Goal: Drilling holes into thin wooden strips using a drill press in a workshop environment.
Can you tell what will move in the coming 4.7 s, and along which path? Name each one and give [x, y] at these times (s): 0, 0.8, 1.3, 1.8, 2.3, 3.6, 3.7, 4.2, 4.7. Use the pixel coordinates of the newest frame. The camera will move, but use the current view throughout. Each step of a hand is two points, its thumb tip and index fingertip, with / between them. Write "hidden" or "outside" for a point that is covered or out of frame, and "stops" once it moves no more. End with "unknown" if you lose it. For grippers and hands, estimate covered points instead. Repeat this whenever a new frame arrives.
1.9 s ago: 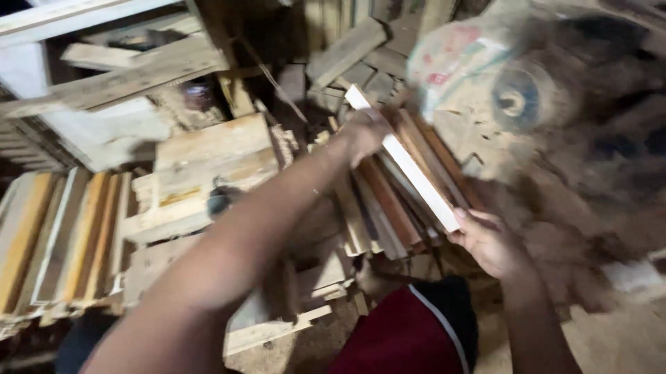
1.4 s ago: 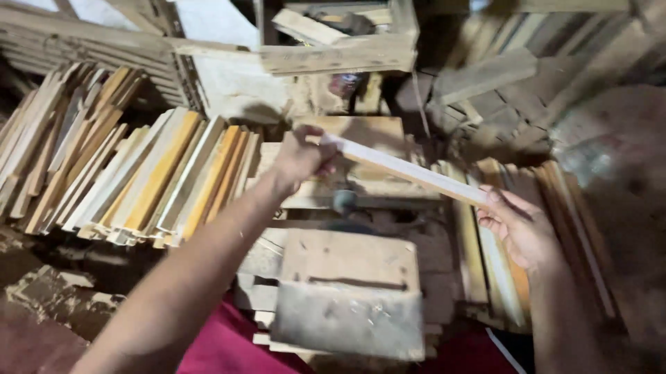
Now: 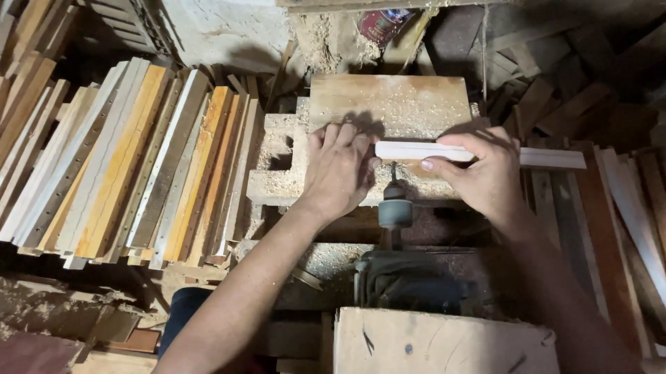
white-faced thin wooden strip: [480, 155] [482, 158] [482, 160] [466, 154] [464, 157] [447, 154] [448, 154] [449, 156] [450, 159]
left hand: [377, 168]/[372, 147] [377, 170]/[371, 155] [378, 171]/[371, 157] [371, 169]/[365, 152] [364, 171]/[362, 149] [346, 177]/[348, 152] [347, 176]/[348, 152] [351, 175]/[350, 154] [353, 174]/[349, 157]
right hand: [427, 161]/[441, 141] [427, 164]/[441, 143] [429, 167]/[441, 148] [426, 164]/[442, 140] [425, 164]/[442, 145] [436, 165]/[454, 142] [437, 164]/[454, 143] [435, 167]/[454, 146] [434, 168]/[452, 149]

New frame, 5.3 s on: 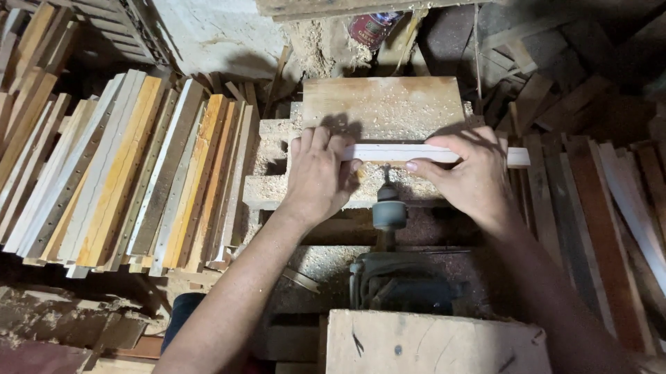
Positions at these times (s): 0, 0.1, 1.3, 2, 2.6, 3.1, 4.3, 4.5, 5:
white-faced thin wooden strip: [424, 155] [424, 154] [411, 149] [407, 154] [407, 157] [386, 151] [386, 156] [373, 147] [368, 152]
left hand: [356, 172]/[346, 151] [356, 173]/[346, 152] [337, 187]/[336, 148] [354, 179]/[345, 155] [351, 176]/[345, 155] [352, 176]/[344, 151] [357, 186]/[346, 157] [344, 173]/[337, 149] [358, 177]/[349, 154]
right hand: [409, 165]/[427, 143] [410, 164]/[427, 144] [423, 164]/[440, 140] [419, 166]/[437, 146] [418, 169]/[437, 148] [421, 165]/[437, 143] [421, 170]/[437, 146] [417, 163]/[431, 139] [416, 164]/[429, 143]

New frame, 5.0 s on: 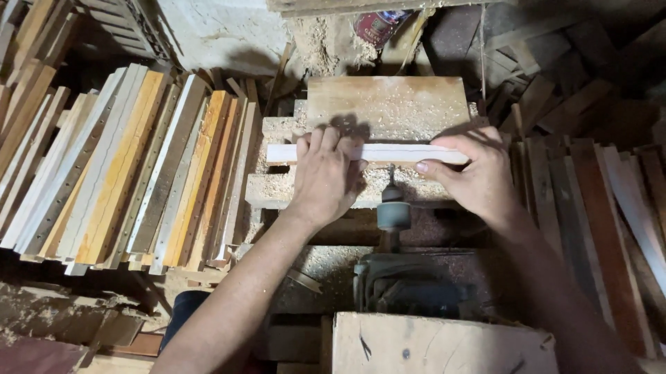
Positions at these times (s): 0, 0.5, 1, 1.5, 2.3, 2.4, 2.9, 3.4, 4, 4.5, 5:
white-faced thin wooden strip: [373, 154] [372, 158] [368, 153] [355, 154] [354, 158] [355, 159] [340, 153] [338, 156] [337, 160] [321, 152] [320, 156]
right hand: [421, 166]/[434, 146] [419, 171]/[433, 150] [423, 167]/[437, 137] [412, 168]/[426, 147] [414, 173]/[427, 153] [413, 174]/[428, 153] [413, 167]/[425, 145] stops

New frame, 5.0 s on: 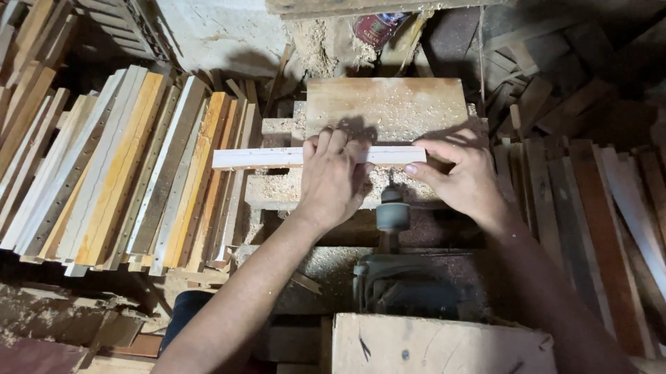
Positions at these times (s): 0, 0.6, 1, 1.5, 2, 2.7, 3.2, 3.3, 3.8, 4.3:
white-faced thin wooden strip: [319, 157] [318, 160] [304, 154] [302, 156] [302, 159] [307, 151] [352, 127] [374, 100] [538, 129] [453, 156]
left hand: [368, 173]/[363, 156] [365, 178]/[359, 161] [362, 171]/[360, 146] [366, 175]/[362, 157] [361, 176]/[357, 160] [359, 168]/[351, 150] [308, 171]/[306, 128] [314, 131]/[314, 123] [358, 145]/[357, 107] [355, 164]/[360, 144]
right hand: [410, 170]/[420, 148] [411, 173]/[418, 150] [408, 168]/[410, 147] [407, 169]/[408, 149] [412, 171]/[408, 152] [411, 163]/[409, 143] [450, 136]/[457, 118] [431, 146]/[444, 115] [488, 143]/[517, 101] [419, 170]/[416, 135]

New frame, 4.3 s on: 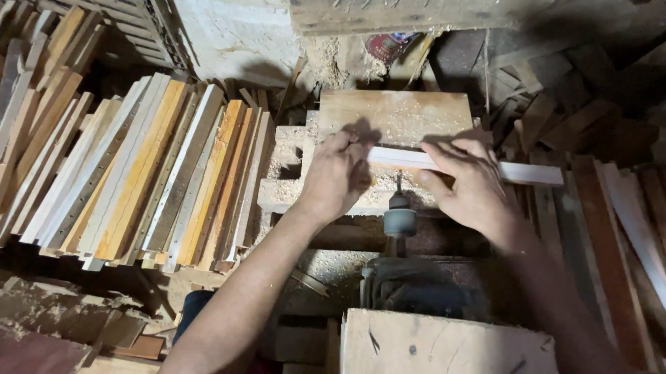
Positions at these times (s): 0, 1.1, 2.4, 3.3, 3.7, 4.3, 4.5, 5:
white-faced thin wooden strip: [460, 166] [485, 166] [471, 168] [469, 170] [451, 164] [451, 166] [451, 168] [441, 163]
left hand: [365, 171]/[371, 152] [387, 182]/[387, 161] [381, 179]/[374, 168] [379, 182]/[369, 173] [361, 182]/[356, 163] [365, 181]/[359, 167] [364, 182]/[359, 169] [369, 173]/[372, 143]
right hand: [426, 178]/[424, 146] [433, 173]/[446, 155] [417, 176]/[431, 157] [421, 182]/[437, 154] [436, 177]/[451, 150] [435, 178]/[453, 153] [434, 180]/[453, 157] [429, 174]/[444, 154]

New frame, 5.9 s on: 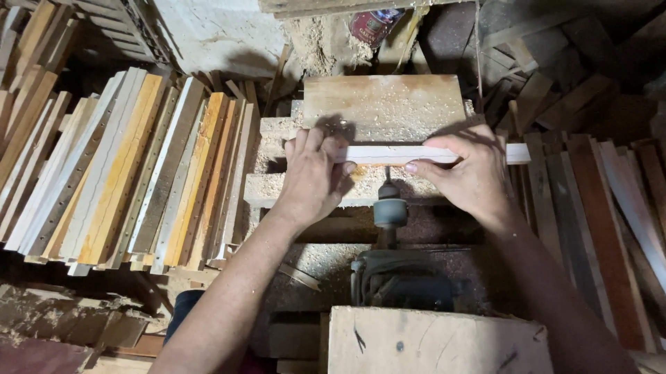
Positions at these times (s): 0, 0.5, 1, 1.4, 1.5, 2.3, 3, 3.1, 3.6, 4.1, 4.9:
white-faced thin wooden strip: [424, 155] [409, 147] [405, 152] [406, 154] [405, 154] [386, 150] [385, 155] [384, 155] [371, 150] [367, 153] [358, 146]
left hand: [351, 174]/[342, 156] [337, 168]/[328, 145] [354, 172]/[347, 150] [354, 172]/[345, 153] [354, 173]/[345, 154] [355, 169]/[345, 149] [353, 172]/[342, 153] [353, 175]/[342, 155] [358, 167]/[350, 147] [355, 173]/[345, 150] [347, 171]/[339, 147]

